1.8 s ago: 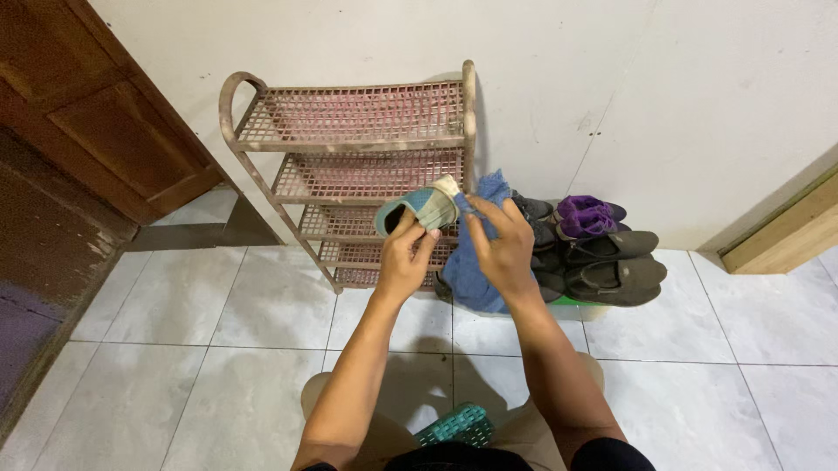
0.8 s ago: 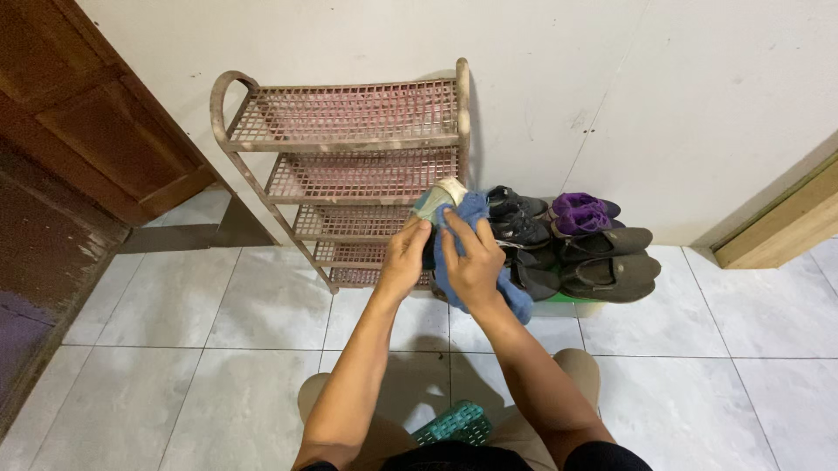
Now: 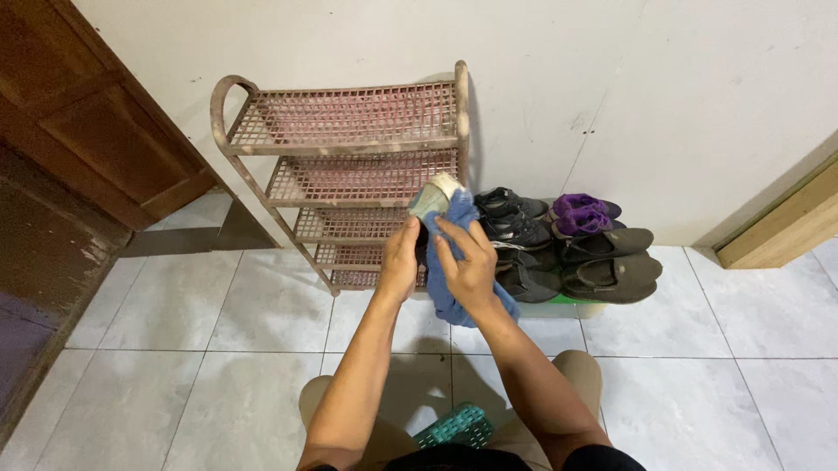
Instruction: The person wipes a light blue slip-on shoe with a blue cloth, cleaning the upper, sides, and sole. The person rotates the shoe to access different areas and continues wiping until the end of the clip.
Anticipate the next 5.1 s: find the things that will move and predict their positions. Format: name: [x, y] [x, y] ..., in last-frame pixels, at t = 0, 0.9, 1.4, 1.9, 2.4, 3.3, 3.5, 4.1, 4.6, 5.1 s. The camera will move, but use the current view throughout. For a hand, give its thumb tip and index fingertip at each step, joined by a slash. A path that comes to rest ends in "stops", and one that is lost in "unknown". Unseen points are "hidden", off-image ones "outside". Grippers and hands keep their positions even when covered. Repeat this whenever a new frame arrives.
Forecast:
light blue slip-on shoe: [432, 209] [429, 209] [432, 215] [418, 221] [424, 228] [415, 220] [415, 219] [410, 221] [416, 234] [404, 228]
blue cloth: [461, 266] [465, 273] [478, 265] [468, 280] [486, 254] [480, 279] [479, 291] [470, 291] [484, 249] [475, 297]
left hand: [410, 219]/[433, 214] [397, 216]/[421, 205] [399, 219]/[419, 202] [397, 222]/[404, 210] [405, 223]/[412, 221] [395, 217]/[405, 218] [392, 221]/[402, 216] [384, 220]/[394, 212] [391, 224]/[400, 218] [374, 224]/[384, 221]
right hand: [438, 238]/[438, 221] [430, 252]/[428, 234] [456, 222]/[461, 207] [443, 247]/[444, 231] [445, 227]/[447, 210] [430, 256]/[427, 240] [430, 265]/[429, 251] [430, 266]/[429, 252] [443, 222]/[443, 205] [434, 266]/[434, 254]

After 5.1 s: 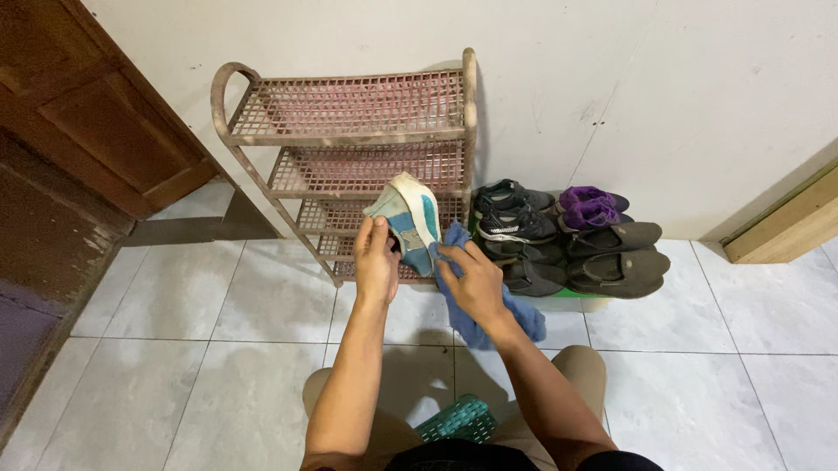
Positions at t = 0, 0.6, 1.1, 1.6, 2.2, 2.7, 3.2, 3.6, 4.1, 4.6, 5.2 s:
light blue slip-on shoe: [410, 222] [424, 233] [410, 223] [412, 211] [414, 198] [414, 205] [395, 201] [393, 199] [394, 194] [385, 201] [389, 204]
blue cloth: [482, 294] [497, 247] [488, 293] [488, 309] [470, 301] [487, 275] [490, 271] [479, 279] [476, 263] [486, 298] [483, 271]
left hand: [379, 218]/[389, 215] [398, 225]/[407, 216] [377, 215]/[387, 204] [371, 206]/[376, 194] [442, 238]/[433, 224] [432, 239]/[424, 225] [419, 231]/[413, 218] [415, 228]/[408, 214] [417, 228]/[412, 216] [405, 224]/[403, 218] [408, 223]/[406, 218]
right hand: [440, 262]/[441, 249] [452, 212]/[456, 194] [452, 260]/[457, 247] [438, 268]/[461, 241] [439, 258]/[457, 240] [466, 226]/[476, 201] [443, 243]/[444, 231] [449, 239]/[452, 226] [426, 231]/[426, 216] [446, 259]/[446, 246] [441, 247]/[441, 231]

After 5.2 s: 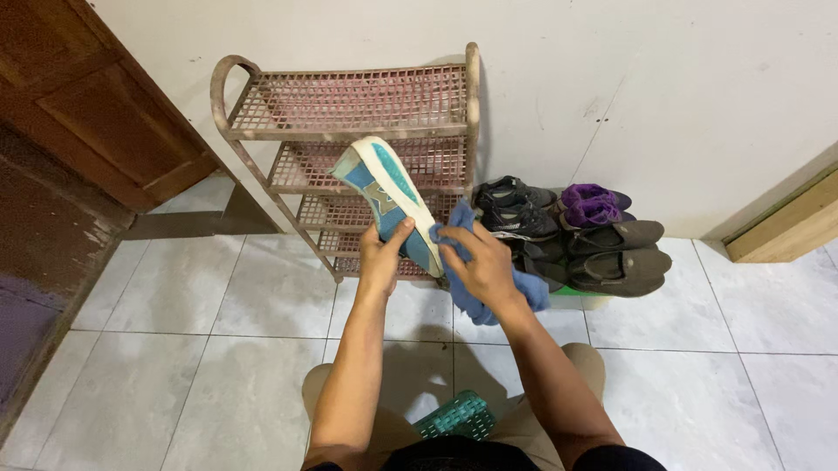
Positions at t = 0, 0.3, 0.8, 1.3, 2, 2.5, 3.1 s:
light blue slip-on shoe: [390, 201] [386, 202] [379, 200] [404, 212] [434, 253] [430, 262] [428, 260]
blue cloth: [484, 271] [488, 292] [475, 286] [471, 283] [497, 250] [501, 248] [492, 276]
left hand: [409, 221]/[407, 216] [406, 218]/[407, 217] [397, 215]/[397, 212] [388, 227]/[405, 205] [413, 264]/[432, 230] [413, 277]/[426, 240] [423, 291]/[422, 248]
right hand: [442, 246]/[442, 230] [449, 267]/[449, 254] [438, 277]/[438, 263] [443, 279]/[445, 261] [451, 212]/[457, 200] [453, 218]/[455, 204] [471, 212]/[475, 204]

